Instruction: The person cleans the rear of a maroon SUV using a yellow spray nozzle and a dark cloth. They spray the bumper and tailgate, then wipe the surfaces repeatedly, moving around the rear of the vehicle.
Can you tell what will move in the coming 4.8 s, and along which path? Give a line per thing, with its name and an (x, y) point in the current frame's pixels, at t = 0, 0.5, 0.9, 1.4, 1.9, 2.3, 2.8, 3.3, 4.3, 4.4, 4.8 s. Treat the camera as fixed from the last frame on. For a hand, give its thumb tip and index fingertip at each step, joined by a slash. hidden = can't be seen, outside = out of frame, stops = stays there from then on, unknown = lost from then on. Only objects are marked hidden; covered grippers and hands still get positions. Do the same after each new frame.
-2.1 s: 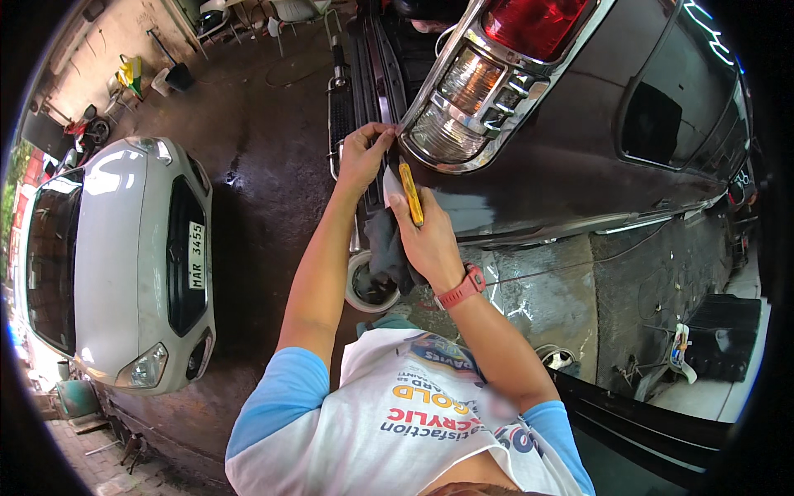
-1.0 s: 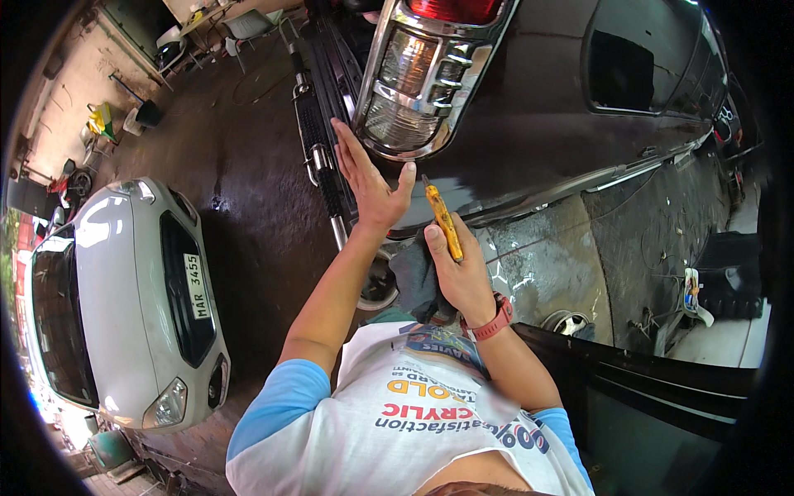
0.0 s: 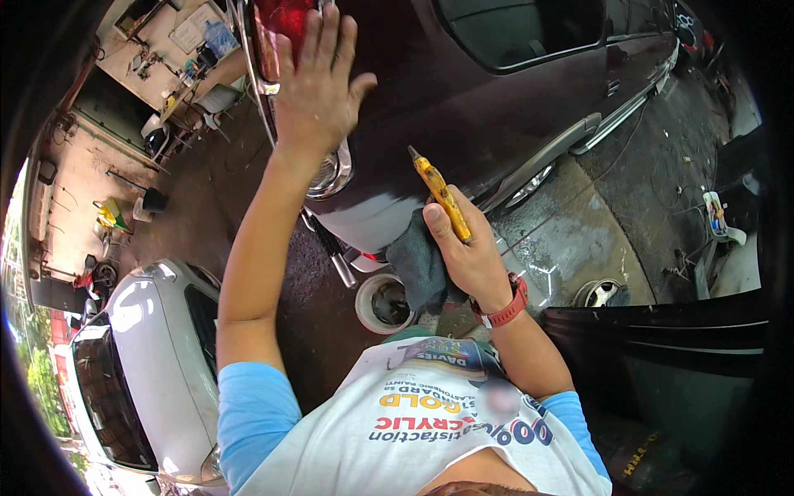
yellow utility knife: (442, 196) (453, 206) (481, 209) (477, 219) (486, 218) (549, 194) (608, 139) (620, 117) (575, 169) (560, 167) (504, 137)
dark grey cloth: (419, 263) (436, 270) (463, 271) (468, 279) (481, 278) (541, 254) (599, 191) (614, 150) (575, 221) (561, 218) (508, 202)
left hand: (375, 80)/(354, 19) (416, 76)/(433, 28) (441, 176)/(474, 139) (439, 205)/(469, 165) (396, 194)/(414, 147) (484, 125)/(501, 81) (521, 113)/(538, 72) (586, 78)/(597, 56) (494, 196)/(510, 167) (486, 158)/(500, 123) (438, 116)/(455, 73)
right hand: (422, 206)/(436, 216) (437, 215)/(450, 228) (467, 215)/(475, 228) (470, 226)/(468, 234) (478, 225)/(479, 237) (542, 201)/(542, 212) (603, 138)/(598, 150) (612, 115)/(617, 127) (574, 177)/(569, 174) (559, 175)/(554, 173) (501, 145)/(503, 150)

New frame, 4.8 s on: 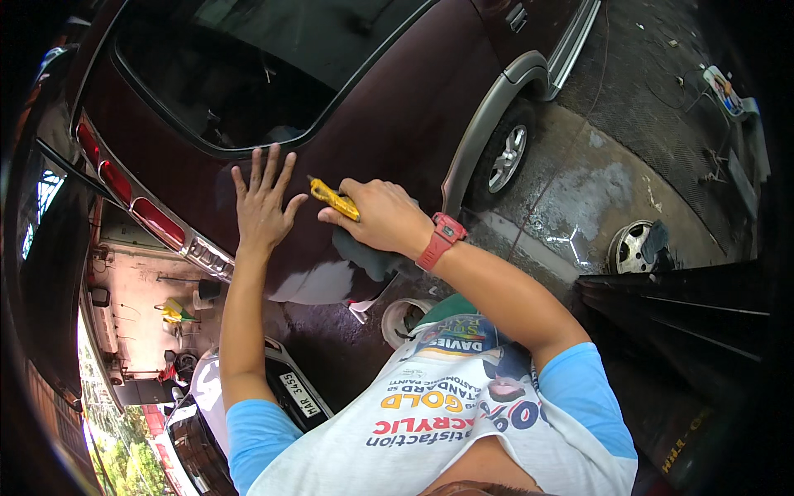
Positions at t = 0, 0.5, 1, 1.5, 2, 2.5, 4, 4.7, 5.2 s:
yellow utility knife: (334, 198) (371, 118) (426, 59) (452, 26) (463, 26) (383, 113) (522, 114) (496, 194) (500, 192)
dark grey cloth: (363, 254) (390, 178) (434, 116) (457, 74) (469, 74) (413, 159) (518, 154) (506, 231) (503, 229)
left hand: (303, 193)/(292, 153) (358, 142)/(348, 93) (404, 73)/(404, 35) (433, 20)/outside outside (356, 102)/(380, 60) (496, 73)/(507, 51) (434, 198)/(456, 179) (448, 169)/(466, 139)
right hand: (321, 215)/(350, 203) (357, 127)/(385, 127) (409, 63)/(433, 70) (436, 28)/(461, 40) (447, 29)/(471, 41) (371, 124)/(399, 121) (509, 113)/(526, 128) (489, 199)/(503, 202) (489, 198)/(505, 199)

